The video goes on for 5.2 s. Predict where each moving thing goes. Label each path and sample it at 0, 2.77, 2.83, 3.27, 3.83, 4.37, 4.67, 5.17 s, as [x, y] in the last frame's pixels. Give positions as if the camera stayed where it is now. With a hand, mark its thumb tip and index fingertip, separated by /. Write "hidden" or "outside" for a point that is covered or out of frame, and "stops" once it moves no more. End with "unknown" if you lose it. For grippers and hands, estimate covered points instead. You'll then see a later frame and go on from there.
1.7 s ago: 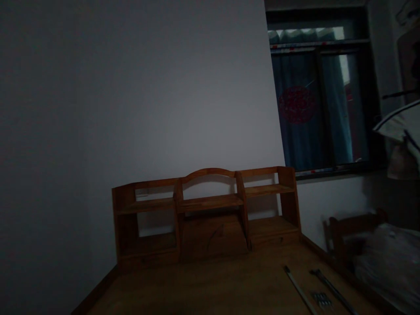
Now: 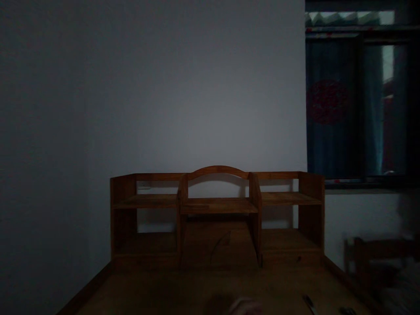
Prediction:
pale toothbrush with dark bristles: [311, 308] outside outside outside [212, 312] outside [211, 309] hidden
black and silver razor: [348, 312] outside outside outside [237, 310] [238, 303] [232, 311] [233, 310]
razor blade cartridge: hidden [296, 310] [277, 306] [225, 298] [230, 280] [228, 275] [220, 291] [222, 286]

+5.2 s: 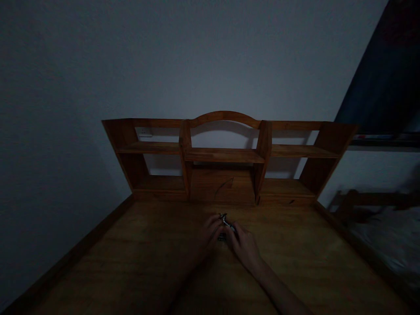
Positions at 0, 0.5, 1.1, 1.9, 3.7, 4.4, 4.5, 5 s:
razor blade cartridge: [223, 216] [232, 216] [230, 220] [231, 222] [231, 223] [229, 217] stops
left hand: [221, 230]/[226, 221] [231, 216]/[234, 219] [229, 217]/[233, 226] [228, 218]/[231, 222] [226, 219]/[232, 225] [226, 217]/[229, 222] stops
right hand: [230, 230]/[229, 229] [241, 220]/[237, 224] [240, 222]/[235, 227] [240, 223]/[235, 227] [240, 223]/[236, 226] [235, 225]/[229, 226] [235, 225]/[229, 227] [234, 224]/[232, 232]

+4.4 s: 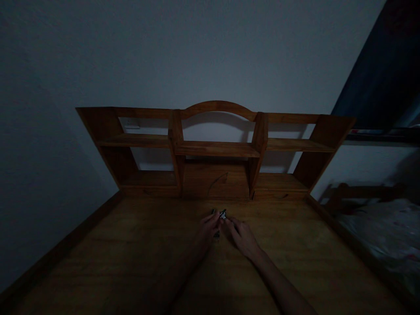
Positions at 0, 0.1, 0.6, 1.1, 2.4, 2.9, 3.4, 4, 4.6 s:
black and silver razor: [230, 221] [230, 222] [231, 223] [231, 223] [247, 214] stops
razor blade cartridge: [222, 214] [223, 214] [223, 214] [223, 214] [221, 211] [220, 216] [220, 217] [214, 232] [215, 230]
left hand: [219, 214]/[223, 218] [220, 214]/[222, 218] [220, 213]/[223, 216] [221, 214]/[223, 216] [219, 214]/[222, 211] [218, 219]/[220, 216] [217, 218]/[220, 216] [213, 235]/[215, 231] [212, 240]/[217, 237]
right hand: [229, 221]/[222, 223] [229, 221]/[223, 224] [228, 221]/[225, 228] [227, 221]/[228, 231] [251, 206]/[251, 221] stops

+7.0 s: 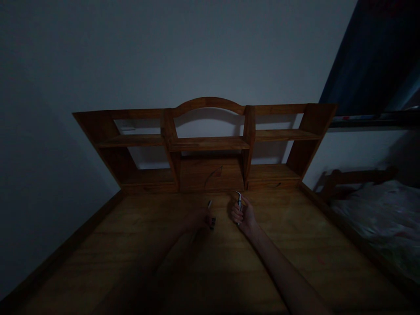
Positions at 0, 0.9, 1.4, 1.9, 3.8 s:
black and silver razor: [240, 205] [238, 206] [238, 205] [237, 206] [221, 217]
left hand: [210, 232]/[211, 227] [210, 228]/[209, 225] [213, 228]/[211, 225] [213, 232]/[211, 229] [218, 241]/[217, 231]
right hand: [241, 197]/[242, 209] [240, 197]/[239, 209] [240, 197]/[239, 209] [239, 197]/[239, 210] [221, 238]/[216, 222]

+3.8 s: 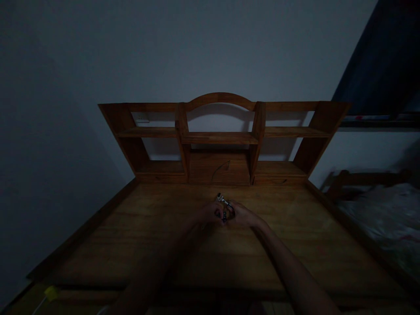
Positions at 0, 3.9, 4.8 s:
left hand: [224, 227]/[223, 218] [222, 214]/[224, 210] [222, 217]/[223, 219]

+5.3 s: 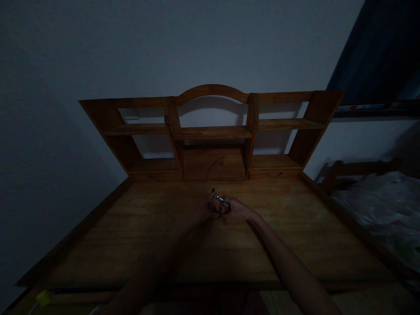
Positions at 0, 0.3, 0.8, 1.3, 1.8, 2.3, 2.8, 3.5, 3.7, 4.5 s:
pale toothbrush with dark bristles: [211, 198] [211, 198] [211, 198] [199, 195] [195, 192] [194, 182] [197, 174] [194, 169] [197, 170] [194, 174]
black and silver razor: [225, 203] [225, 203] [225, 202] [226, 197] [234, 196] [233, 195] stops
right hand: [223, 220]/[221, 207] [224, 219]/[223, 208] [224, 219]/[224, 209] [220, 207]/[222, 202] [229, 192]/[232, 200] [230, 190]/[230, 198] [230, 190]/[231, 198] [233, 190]/[235, 199] stops

